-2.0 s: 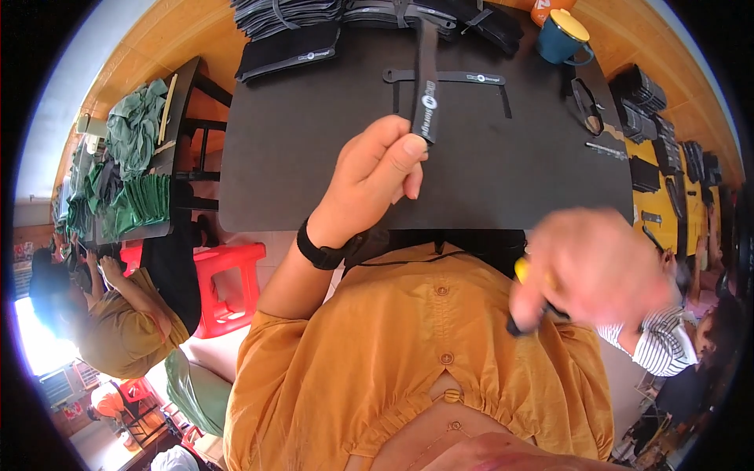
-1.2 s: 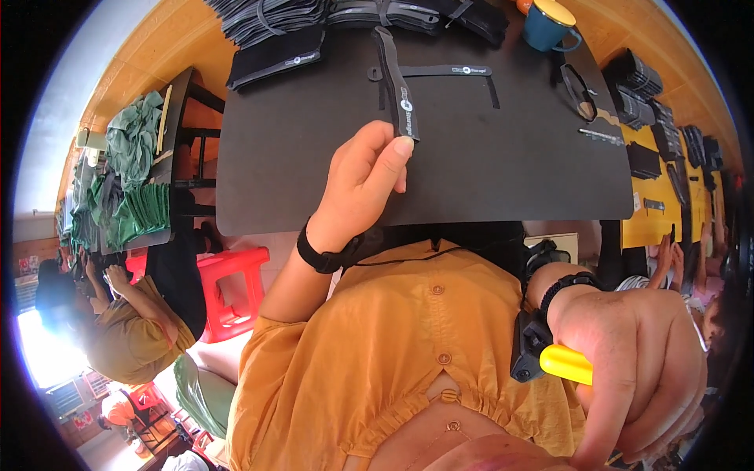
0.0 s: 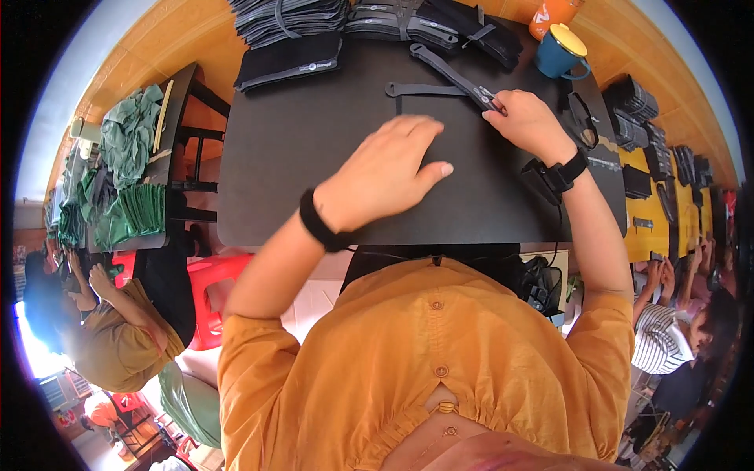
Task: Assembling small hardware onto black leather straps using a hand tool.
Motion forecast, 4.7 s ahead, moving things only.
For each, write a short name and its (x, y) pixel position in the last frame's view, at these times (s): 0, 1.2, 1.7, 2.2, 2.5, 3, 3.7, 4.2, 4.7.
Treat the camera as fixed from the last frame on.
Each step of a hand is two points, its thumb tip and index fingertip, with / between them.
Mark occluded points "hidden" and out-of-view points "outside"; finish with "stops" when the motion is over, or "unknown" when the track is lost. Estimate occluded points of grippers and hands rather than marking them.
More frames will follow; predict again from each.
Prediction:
bunch of gray and black logo straps: (457, 78) (454, 63) (491, 71) (470, 78) (442, 66) (473, 115) (490, 104) (490, 80) (413, 66)
small yellow and black screwdriver: hidden hidden (550, 75) (515, 80) (478, 68) (494, 125) (505, 105) (493, 112) (477, 121)
left hand: (446, 163)/(438, 127) (434, 124)/(414, 95) (477, 151)/(465, 106) (447, 77)/(444, 67) (410, 43)/(425, 29) (415, 41)/(420, 25) (432, 139)/(413, 93) (428, 88)/(428, 78) (429, 76)/(438, 82)
right hand: (489, 113)/(503, 110) (500, 55)/(512, 63) (539, 80)/(544, 97) (509, 93)/(511, 97) (475, 75)/(485, 69) (498, 137)/(511, 131) (502, 125)/(506, 114) (491, 97)/(493, 100) (437, 122)/(438, 112)

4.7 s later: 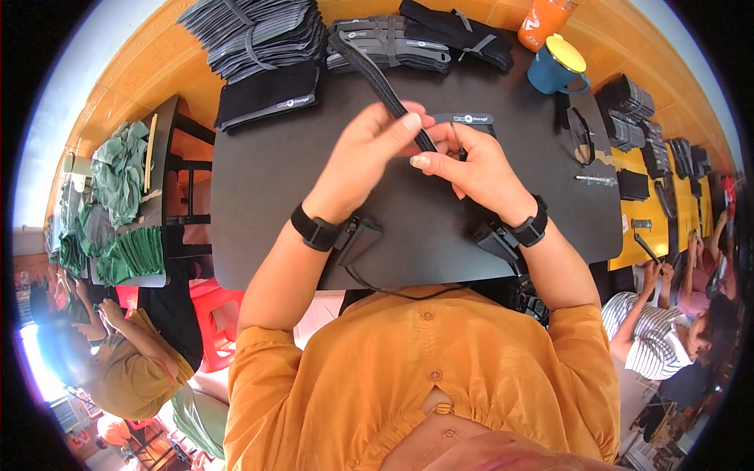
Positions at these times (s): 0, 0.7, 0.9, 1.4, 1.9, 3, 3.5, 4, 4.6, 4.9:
bunch of gray and black logo straps: (390, 99) (382, 84) (384, 87) (382, 85) (378, 88) stops
small yellow and black screwdriver: (462, 153) (501, 100) (495, 100) (509, 123) (502, 134) (497, 126) (499, 107) stops
left hand: (407, 111)/(419, 112) (386, 118)/(373, 112) (387, 119)/(374, 114) (389, 117)/(374, 112) (386, 118)/(372, 114) stops
right hand: (419, 160)/(420, 144) (490, 114)/(496, 112) (490, 112)/(495, 109) (515, 129)/(508, 115) (516, 144)/(505, 127) (518, 147)/(498, 127) (517, 117)/(498, 104) (486, 105)/(497, 109) (491, 112)/(502, 120) (489, 113)/(501, 120)

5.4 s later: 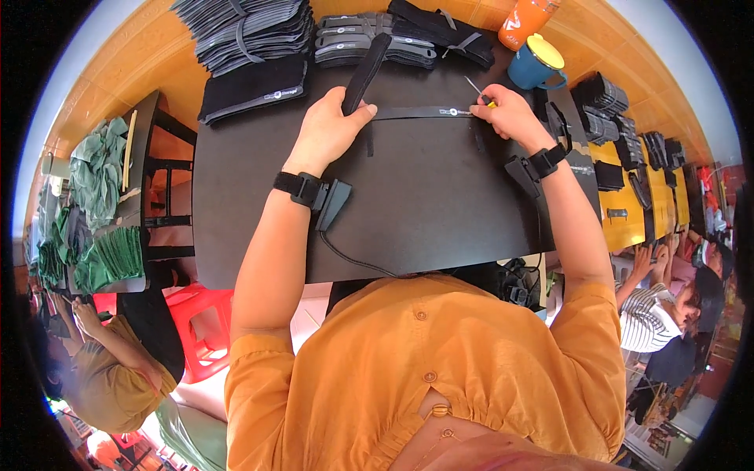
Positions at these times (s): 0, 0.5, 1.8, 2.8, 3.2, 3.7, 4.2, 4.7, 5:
bunch of gray and black logo straps: (363, 78) (352, 80) (351, 56) (404, 82) (408, 90) (412, 91) (414, 96) (419, 102) (430, 116)
small yellow and black screwdriver: (485, 99) (455, 99) (412, 125) (441, 131) (444, 122) (446, 122) (442, 121) (445, 128) (450, 143)
left hand: (373, 109)/(357, 109) (367, 75)/(380, 92) (356, 79)/(385, 74) (402, 107)/(419, 128) (423, 123)/(407, 143) (421, 135)/(403, 148) (419, 134)/(397, 152) (416, 126)/(396, 158) (424, 137)/(400, 172)
right hand: (474, 107)/(484, 107) (429, 106)/(432, 107) (417, 133)/(410, 133) (419, 135)/(423, 125) (421, 131)/(425, 126) (424, 131)/(425, 130) (420, 130)/(425, 126) (420, 137)/(428, 135) (432, 150)/(437, 144)

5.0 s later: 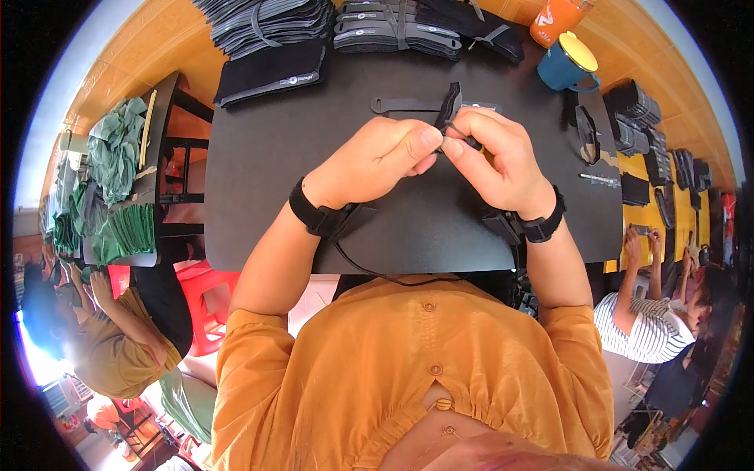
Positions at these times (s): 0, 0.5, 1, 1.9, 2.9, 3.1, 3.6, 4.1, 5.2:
bunch of gray and black logo straps: (449, 111) (454, 124) (457, 131) (453, 168) (468, 182) (460, 202) (451, 211) (443, 205) (446, 202)
small yellow and black screwdriver: (469, 140) (486, 153) (495, 162) (509, 152) (493, 217) (488, 234) (465, 232) (444, 246) hidden
left hand: (440, 133)/(415, 167) (449, 149)/(419, 187) (451, 154)/(423, 194) (443, 173)/(414, 221) (440, 228)/(419, 252) (432, 243)/(414, 266) (434, 250)/(417, 242) (403, 252)/(398, 248) (391, 236)/(391, 228)
right hand: (449, 147)/(455, 140) (455, 160)/(465, 158) (454, 170)/(470, 171) (486, 158)/(487, 181) (460, 222)/(459, 233) (457, 239)/(453, 248) (436, 234)/(438, 232) (417, 239)/(422, 236) (405, 234)/(415, 228)

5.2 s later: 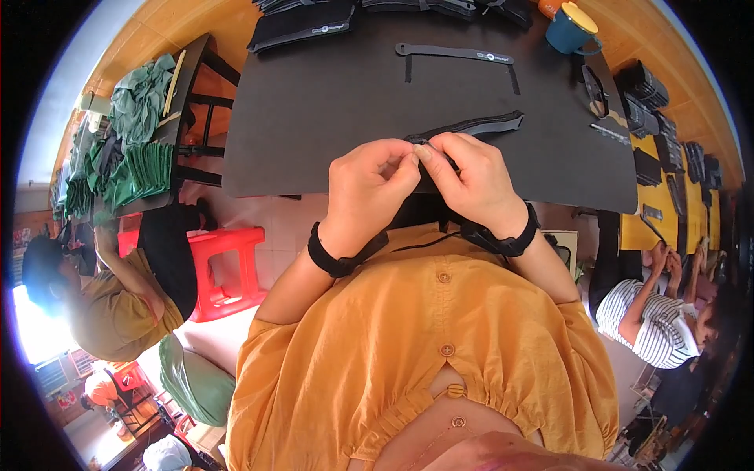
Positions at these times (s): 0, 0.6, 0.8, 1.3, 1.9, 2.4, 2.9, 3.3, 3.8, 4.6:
bunch of gray and black logo straps: (464, 127) (460, 120) (461, 122) (455, 126) (376, 78) (393, 99) (406, 102) (442, 123) (368, 102) (382, 118)
small yellow and black screwdriver: hidden (461, 157) (469, 150) (462, 164) (479, 145) (470, 151) (473, 158) (540, 101) (478, 137) (457, 146)
left hand: (410, 160)/(410, 153) (430, 168)/(416, 156) (435, 171)/(417, 160) (419, 152)/(400, 150) (384, 101)/(422, 124) (401, 117)/(433, 154) (411, 130)/(424, 181) (436, 176)/(428, 206) (410, 133)/(430, 141) (414, 137)/(415, 142)
right hand: (425, 154)/(434, 152) (433, 151)/(439, 151) (438, 152)/(442, 160) (433, 168)/(441, 168) (441, 144)/(444, 147) (427, 157)/(431, 140) (435, 155)/(442, 145) (509, 86)/(507, 86) (441, 137)/(437, 119) (420, 151)/(432, 122)

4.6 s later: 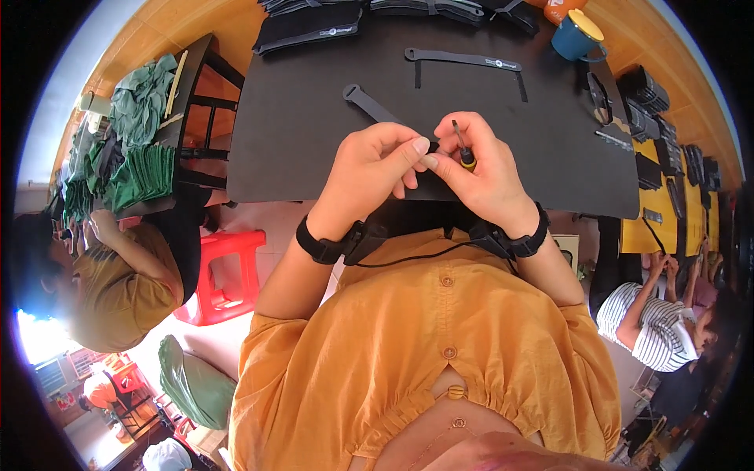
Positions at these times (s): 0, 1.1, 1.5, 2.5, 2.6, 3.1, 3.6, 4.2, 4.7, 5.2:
bunch of gray and black logo straps: (391, 124) (383, 122) (387, 113) (378, 122) (375, 126) (354, 131) (361, 116) (344, 161) (354, 144) (381, 147)
small yellow and black screwdriver: (465, 153) (468, 154) (472, 147) (461, 135) (458, 139) (449, 131) (448, 134) (440, 143) (462, 136) (433, 149)
left hand: (423, 144)/(423, 149) (422, 144)/(426, 147) (429, 136)/(431, 138) (428, 138)/(430, 140) (425, 136)/(428, 141) (422, 140)/(420, 138) (420, 145)/(418, 137) (410, 146)/(410, 145) (386, 134)/(388, 137) (389, 145)/(390, 146)
right hand: (430, 158)/(441, 129) (444, 151)/(446, 147) (448, 144)/(450, 140) (436, 136)/(443, 149) (430, 138)/(443, 151) (435, 136)/(437, 140) (432, 140)/(437, 142) (426, 143)/(433, 146) (433, 143)/(440, 127) (405, 163)/(402, 146)

